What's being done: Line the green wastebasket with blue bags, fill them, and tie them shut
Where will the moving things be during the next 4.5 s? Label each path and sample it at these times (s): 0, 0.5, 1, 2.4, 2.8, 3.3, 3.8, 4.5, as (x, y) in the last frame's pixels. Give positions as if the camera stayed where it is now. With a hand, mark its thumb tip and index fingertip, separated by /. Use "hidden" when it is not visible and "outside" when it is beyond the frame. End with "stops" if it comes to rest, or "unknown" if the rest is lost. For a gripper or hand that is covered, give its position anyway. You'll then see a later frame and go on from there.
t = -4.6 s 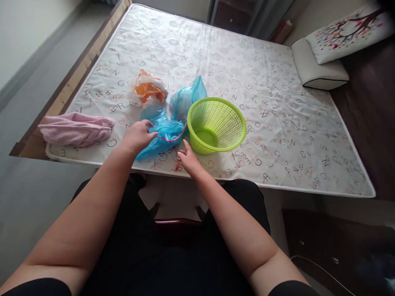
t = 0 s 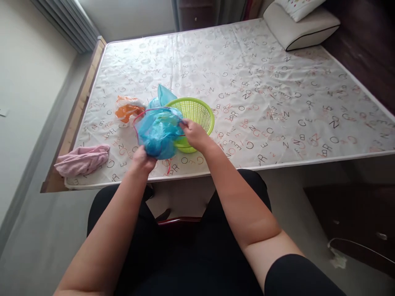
green plastic wastebasket: (194, 121) (194, 121) (194, 121) (194, 121) (194, 121) (176, 140) (175, 146) (177, 157)
blue drawstring bin liner: (160, 132) (193, 100) (189, 115) (182, 133) (175, 141) (180, 148) (178, 152) (180, 161)
left hand: (151, 140)/(154, 136) (181, 120)/(183, 120) (165, 113)/(166, 116) (157, 135)/(156, 132) (146, 127)/(146, 125) (156, 141)/(158, 138) (153, 136)/(154, 127) (164, 137)/(159, 138)
right hand: (179, 120)/(176, 127) (208, 104)/(206, 112) (216, 101)/(213, 113) (211, 122)/(212, 119) (200, 133)/(204, 131) (201, 119)/(206, 127) (200, 120)/(201, 122) (194, 128)/(200, 131)

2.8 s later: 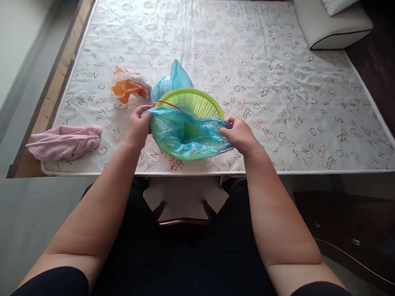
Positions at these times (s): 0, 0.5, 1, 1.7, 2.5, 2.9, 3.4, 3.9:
green plastic wastebasket: (188, 122) (192, 135) (191, 142) (191, 155) (194, 150) (194, 151) (217, 114) (212, 125)
blue drawstring bin liner: (187, 135) (192, 144) (191, 148) (191, 159) (194, 154) (194, 155) (217, 119) (212, 130)
left hand: (154, 112)/(153, 110) (165, 132)/(167, 128) (163, 125)/(164, 114) (175, 128)/(168, 128) (159, 113)/(162, 122) (168, 128)/(167, 130) (171, 137)/(171, 137) (172, 136)/(169, 138)
right hand: (218, 129)/(223, 127) (224, 113)/(226, 123) (224, 114)/(223, 116) (212, 122)/(218, 126) (222, 118)/(223, 131) (215, 126)/(217, 135) (250, 111)/(248, 119) (242, 113)/(242, 124)

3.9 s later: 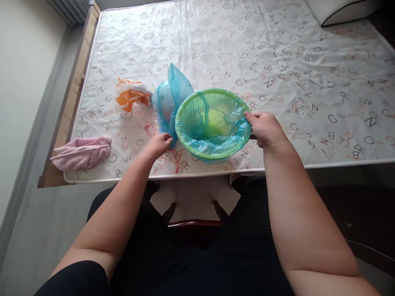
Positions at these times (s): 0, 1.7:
green plastic wastebasket: (214, 124) (220, 142)
blue drawstring bin liner: (213, 129) (220, 142)
left hand: (174, 139)/(173, 141) (192, 144)/(188, 123)
right hand: (243, 108)/(244, 120) (200, 156)/(203, 152)

